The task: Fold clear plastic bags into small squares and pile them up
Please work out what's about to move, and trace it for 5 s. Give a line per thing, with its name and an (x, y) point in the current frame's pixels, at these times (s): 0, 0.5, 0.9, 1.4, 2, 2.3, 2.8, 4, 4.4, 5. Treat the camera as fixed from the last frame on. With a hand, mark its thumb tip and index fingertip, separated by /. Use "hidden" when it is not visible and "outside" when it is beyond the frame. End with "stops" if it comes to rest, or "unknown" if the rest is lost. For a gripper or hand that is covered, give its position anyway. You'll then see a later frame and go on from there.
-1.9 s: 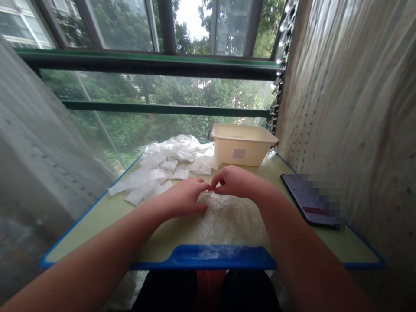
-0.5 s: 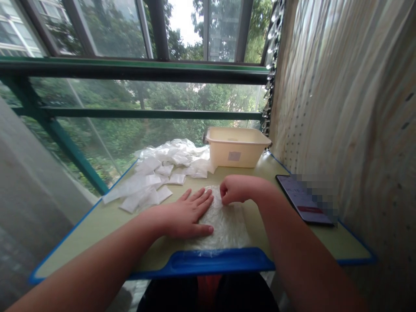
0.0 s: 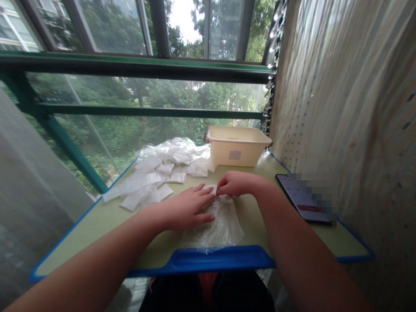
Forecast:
clear plastic bag: (217, 222) (216, 222) (210, 225) (212, 222) (217, 224) (214, 228) (215, 228) (214, 234) stops
left hand: (214, 219)/(219, 195) (216, 206)/(223, 203) (217, 208)/(223, 208) (209, 192)/(215, 190) (207, 195)/(204, 192) (205, 198)/(205, 192) (206, 199)/(207, 194) (208, 210)/(209, 196) (211, 206)/(210, 199) (210, 199)/(206, 197)
right hand: (221, 195)/(218, 199) (228, 203)/(226, 200) (228, 265)/(223, 227) (240, 232)/(232, 223) (227, 201)/(226, 202) (223, 205)/(220, 200) (223, 200)/(223, 202) (228, 208)/(226, 207) (224, 211)/(222, 202) (224, 207)/(221, 187)

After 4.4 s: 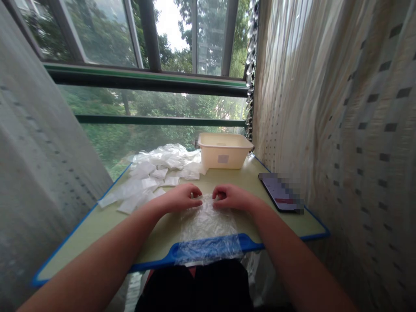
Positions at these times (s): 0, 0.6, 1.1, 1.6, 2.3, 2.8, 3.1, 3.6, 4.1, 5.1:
clear plastic bag: (207, 229) (208, 229) (209, 230) (209, 221) (209, 210) (210, 208) (210, 207) (208, 208) (207, 210) (199, 212)
left hand: (203, 204)/(202, 198) (202, 198)/(198, 197) (201, 208)/(195, 205) (201, 198)/(197, 197) (200, 192)/(200, 192) (203, 196)/(202, 191) (199, 193)/(200, 192) (197, 193)/(199, 193) (202, 193)/(197, 193) (197, 191)/(195, 198)
right hand: (214, 207)/(213, 200) (214, 204)/(211, 188) (218, 211)/(214, 199) (218, 201)/(213, 193) (215, 192)/(214, 181) (217, 194)/(215, 188) (219, 191)/(215, 185) (219, 192)/(213, 192) (215, 194)/(213, 194) (209, 200)/(216, 207)

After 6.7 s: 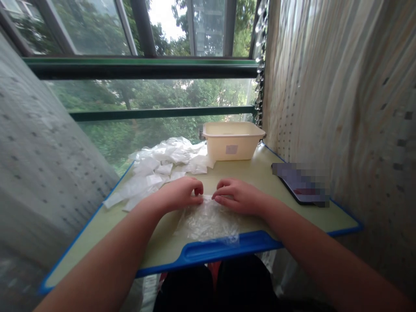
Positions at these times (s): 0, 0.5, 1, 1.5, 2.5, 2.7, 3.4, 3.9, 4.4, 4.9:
clear plastic bag: (208, 219) (210, 213) (212, 215) (211, 207) (213, 203) (213, 202) (216, 203) (220, 203) (218, 197) (217, 199)
left hand: (202, 199)/(201, 197) (204, 197)/(199, 196) (202, 210)/(199, 195) (198, 196)/(197, 194) (203, 202)/(200, 199) (202, 198)/(201, 196) (210, 202)/(204, 201) (214, 201)/(210, 198) (208, 193)/(205, 197) (208, 198)/(208, 201)
right hand: (218, 201)/(212, 200) (221, 196)/(214, 197) (223, 200)/(218, 189) (230, 191)/(224, 191) (231, 193)/(225, 192) (232, 195)/(225, 196) (230, 196)/(230, 196) (231, 192)/(229, 192) (231, 191)/(230, 194) (227, 199)/(230, 202)

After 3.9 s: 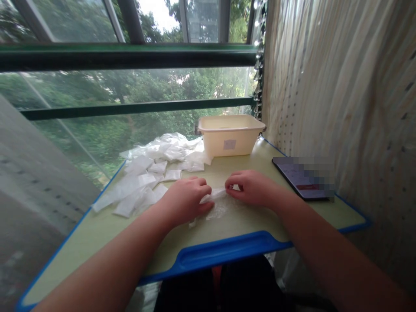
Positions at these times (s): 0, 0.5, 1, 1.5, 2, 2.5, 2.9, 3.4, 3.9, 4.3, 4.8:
left hand: (212, 202)/(208, 199) (205, 193)/(202, 198) (205, 198)/(205, 202) (198, 202)/(203, 204) (189, 206)/(197, 198) (187, 206)/(188, 196) (186, 206)/(189, 195) (196, 203)/(200, 194) (215, 220)/(215, 212) (214, 205)/(216, 207) (213, 198)/(215, 201)
right hand: (229, 191)/(227, 192) (230, 191)/(229, 193) (226, 199)/(228, 202) (229, 196)/(227, 193) (233, 200)/(231, 193) (236, 201)/(234, 192) (237, 194)/(235, 194) (238, 197)/(232, 191) (233, 208)/(231, 209) (228, 195)/(228, 198) (230, 200)/(228, 197)

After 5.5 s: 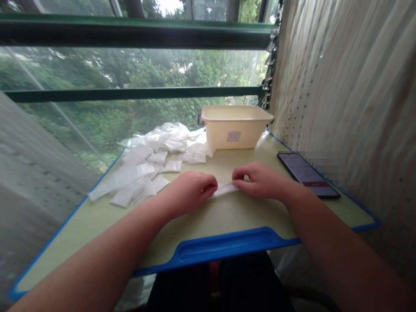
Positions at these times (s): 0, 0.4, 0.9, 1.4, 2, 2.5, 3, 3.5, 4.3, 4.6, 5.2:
clear plastic bag: (222, 189) (222, 188) (220, 188) (216, 187) (213, 186) (211, 182) (211, 182) (214, 183) (215, 181) (216, 178) (215, 185)
left hand: (212, 189)/(214, 194) (213, 187)/(216, 188) (211, 186)/(215, 190) (210, 183)/(208, 187) (201, 187)/(197, 191) (197, 179)/(195, 184) (195, 178)/(195, 175) (203, 183)/(201, 187) (205, 180)/(202, 185) (208, 179)/(206, 181) (208, 188)/(201, 191)
right hand: (236, 183)/(235, 186) (233, 182)/(233, 185) (233, 181)/(228, 183) (229, 184)/(226, 184) (231, 186)/(225, 183) (227, 180)/(227, 179) (227, 179)/(227, 178) (229, 178)/(227, 179) (229, 184)/(224, 171) (225, 185)/(221, 178) (226, 180)/(224, 184)

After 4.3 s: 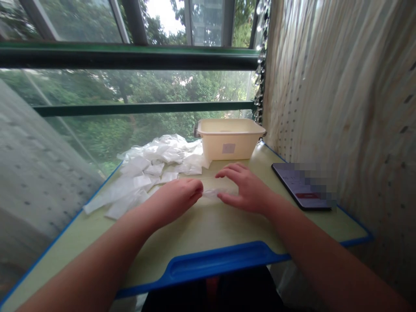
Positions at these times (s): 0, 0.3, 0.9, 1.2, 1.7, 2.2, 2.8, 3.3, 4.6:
clear plastic bag: (210, 193) (210, 190) (210, 197) (212, 195) (214, 191) (213, 194) (210, 203) (208, 203) (212, 203)
left hand: (200, 193)/(197, 198) (202, 192)/(201, 193) (202, 201)/(195, 204) (203, 201)/(203, 189) (205, 196)/(209, 189) (204, 198)/(210, 191) (198, 208)/(191, 214) (191, 210)/(185, 218) (226, 212)/(216, 186)
right hand: (223, 197)/(218, 183) (219, 198)/(216, 191) (219, 193)/(218, 197) (220, 186)/(216, 188) (224, 181)/(223, 184) (218, 202)/(218, 198) (224, 211)/(231, 219) (228, 208)/(228, 220) (208, 222)/(209, 187)

